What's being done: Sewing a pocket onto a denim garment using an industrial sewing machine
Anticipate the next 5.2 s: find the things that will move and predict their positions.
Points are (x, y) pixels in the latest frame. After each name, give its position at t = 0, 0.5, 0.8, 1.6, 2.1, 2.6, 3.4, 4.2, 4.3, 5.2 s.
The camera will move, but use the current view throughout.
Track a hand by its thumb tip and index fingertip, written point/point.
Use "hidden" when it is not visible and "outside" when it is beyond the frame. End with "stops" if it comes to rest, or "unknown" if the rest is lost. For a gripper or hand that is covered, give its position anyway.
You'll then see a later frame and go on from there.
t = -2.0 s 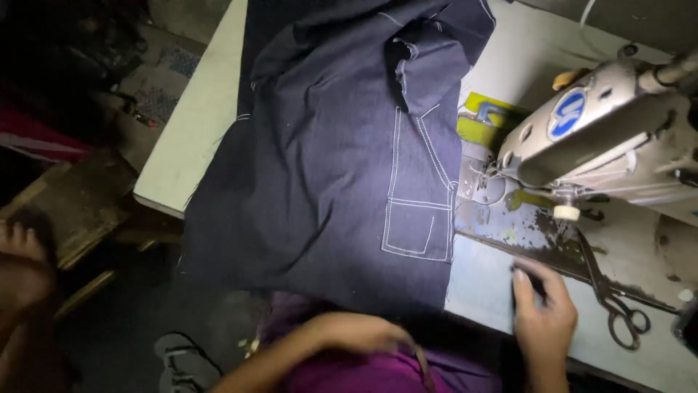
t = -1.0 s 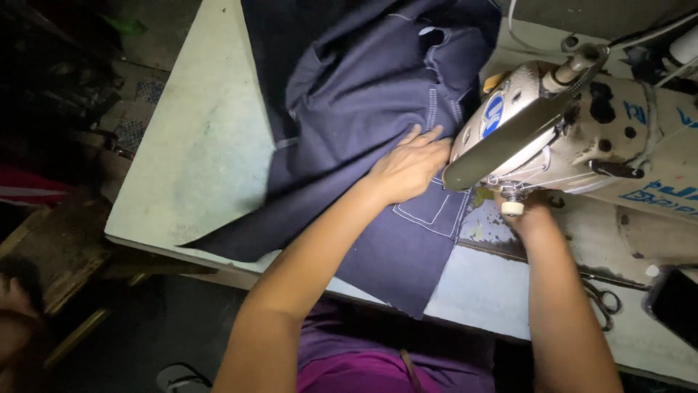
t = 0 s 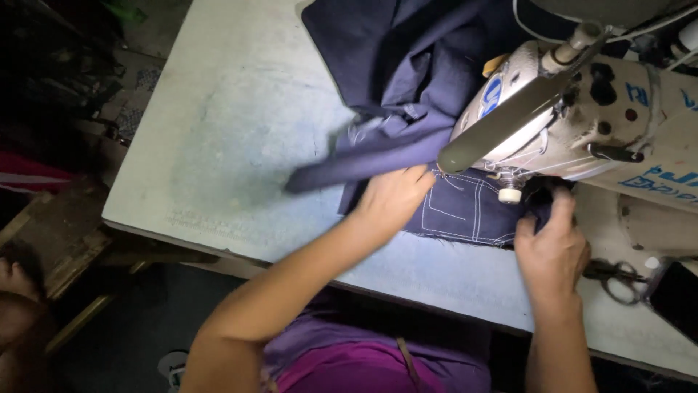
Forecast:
dark denim garment with white stitching: (409, 109) (413, 104) (413, 105) (409, 101) (407, 100) (409, 102) (413, 81) (375, 95) (355, 98) (308, 173)
large metal scissors: (595, 270) (595, 270) (595, 270) (595, 270) (595, 270) (595, 270) (595, 270) (520, 233) (502, 230) (490, 259)
left hand: (416, 186)/(422, 186) (431, 184)/(442, 156) (432, 178)/(442, 146) (430, 172)/(435, 176) (427, 194)/(431, 197) (427, 193)/(433, 196) (436, 130)/(444, 103) (353, 127)/(361, 116) (340, 140)/(347, 129) (344, 245)/(349, 223)
right hand: (531, 219)/(559, 193) (539, 202)/(566, 198) (537, 203)/(568, 190) (657, 266)/(665, 263) (474, 194)/(473, 183) (472, 173)/(488, 179) (499, 179)/(513, 178) (499, 240)/(507, 221) (481, 226)/(475, 228) (472, 251)/(471, 257)

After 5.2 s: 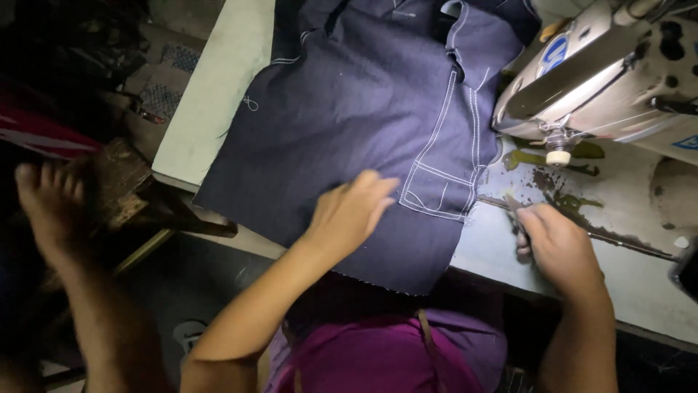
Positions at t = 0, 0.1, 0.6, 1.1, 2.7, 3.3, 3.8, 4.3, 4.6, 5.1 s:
dark denim garment with white stitching: (354, 136) (354, 137) (356, 134) (355, 132) (491, 171) (387, 97) (355, 111) (348, 105) (346, 108) (347, 145)
large metal scissors: (526, 229) (518, 236) (472, 236) (495, 244) hidden (486, 260) (422, 232) (443, 266) (534, 251) (614, 269)
left hand: (390, 204)/(395, 184) (407, 203)/(422, 203) (421, 200)/(422, 199) (443, 196)/(452, 201) (534, 295)/(542, 301) (362, 198)/(373, 206) (331, 204)/(344, 204) (316, 195)/(326, 201) (313, 193)/(321, 199) (322, 295)/(356, 294)
right hand: (515, 215)/(512, 223) (505, 223)/(499, 231) (435, 224)/(458, 238) (463, 230)/(481, 250) unknown

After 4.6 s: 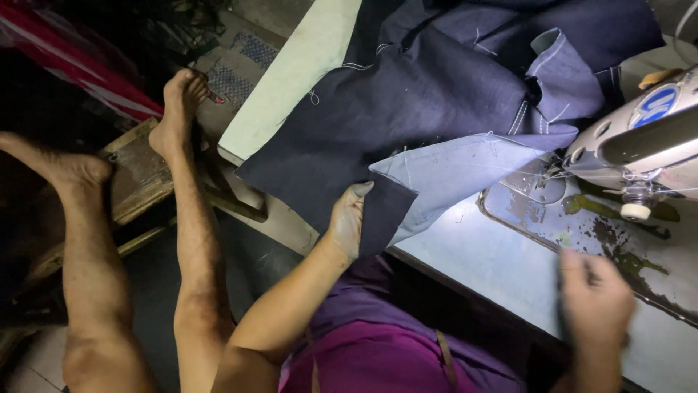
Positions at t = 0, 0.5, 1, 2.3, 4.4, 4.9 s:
dark denim garment with white stitching: (425, 109) (428, 142) (434, 152) (393, 166) (444, 135) (433, 146)
large metal scissors: (583, 289) (669, 327) (670, 362) stops
left hand: (372, 185)/(379, 193) (379, 276)/(405, 285) (413, 159)/(409, 120) (371, 232)/(379, 218) (553, 153)/(568, 139) (522, 203)/(550, 180)
right hand: (566, 253)/(569, 261) (671, 291)/(683, 291) (502, 240)/(530, 215) (496, 264)/(494, 245) unknown

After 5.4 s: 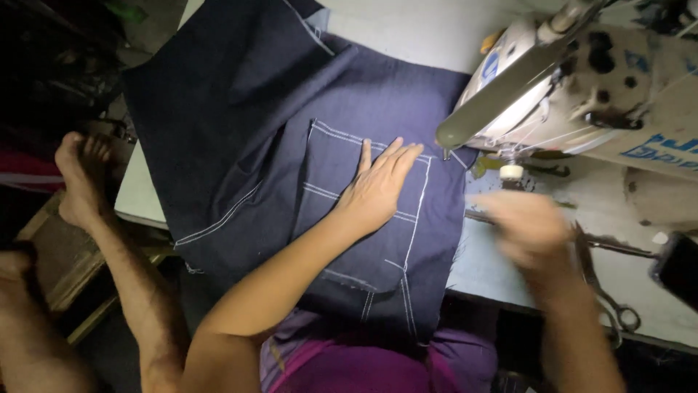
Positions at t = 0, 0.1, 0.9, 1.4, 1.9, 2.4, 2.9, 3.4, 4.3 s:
large metal scissors: (598, 290) (598, 290) (598, 290) (598, 290) (598, 290) (579, 270) (480, 196) (470, 219) (493, 245)
left hand: (382, 190)/(418, 148) (394, 179)/(421, 146) (393, 176)/(421, 141) (393, 176)/(422, 140) (397, 175)/(423, 143) (434, 193)/(426, 194) (429, 186)/(427, 186) (423, 187)/(424, 191) (394, 262)/(389, 266)
right hand: (513, 218)/(475, 202) (450, 204)/(428, 193) (427, 182)/(422, 181) (419, 200)/(439, 192) (443, 196)/(434, 192) (566, 241)/(580, 230) (436, 181)/(453, 175) (429, 200)/(441, 201) (449, 212)/(465, 222)

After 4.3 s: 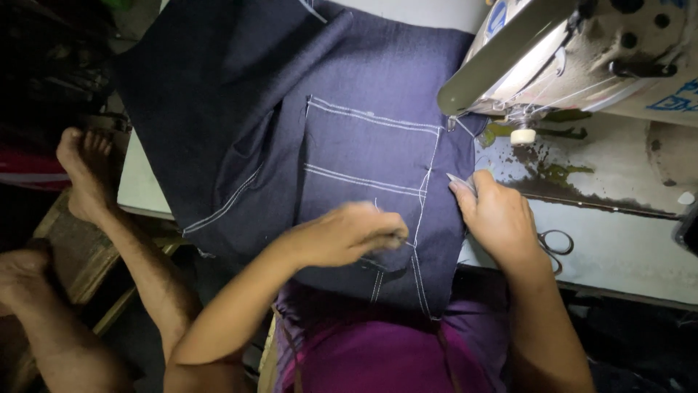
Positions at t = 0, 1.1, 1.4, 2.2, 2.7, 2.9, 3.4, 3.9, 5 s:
large metal scissors: (504, 218) (479, 199) (480, 235) (485, 250) (484, 244) (486, 244) (503, 208) (494, 197) (491, 191)
left hand: (399, 242)/(394, 246) (410, 214)/(420, 209) (411, 219)/(419, 212) (435, 169)/(438, 168) (434, 167)/(438, 166) (438, 171)/(439, 174) (426, 188)/(417, 173) (428, 196)/(412, 178) (429, 180)/(434, 155)
right hand: (457, 186)/(473, 196) (436, 178)/(452, 184) (431, 230)/(447, 230) (423, 244)/(423, 233) (427, 237)/(420, 227) (427, 239)/(419, 227) (452, 191)/(457, 188) (445, 184)/(459, 181) (454, 167)/(460, 172)

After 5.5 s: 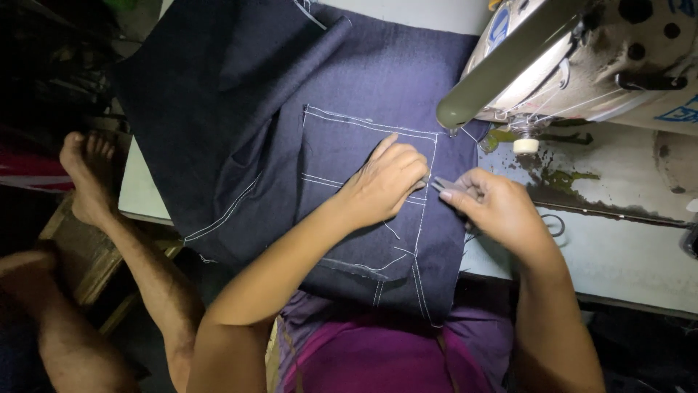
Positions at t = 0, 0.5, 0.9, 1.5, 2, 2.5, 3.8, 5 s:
large metal scissors: (491, 207) (484, 236) (492, 237) (492, 235) (497, 202) (496, 200) (493, 198) (496, 235)
left hand: (424, 184)/(422, 177) (431, 173)/(435, 176) (409, 155)/(414, 157) (417, 160)/(424, 164) (431, 206)/(429, 155) (430, 205)/(428, 156) (431, 204)/(429, 154) (437, 173)/(439, 172)
right hand: (446, 197)/(455, 196) (429, 226)/(443, 231) (438, 223)/(456, 234) (438, 222)/(455, 234) (446, 188)/(460, 186) (446, 187)/(461, 188) (444, 184)/(458, 185) (445, 217)/(433, 206)

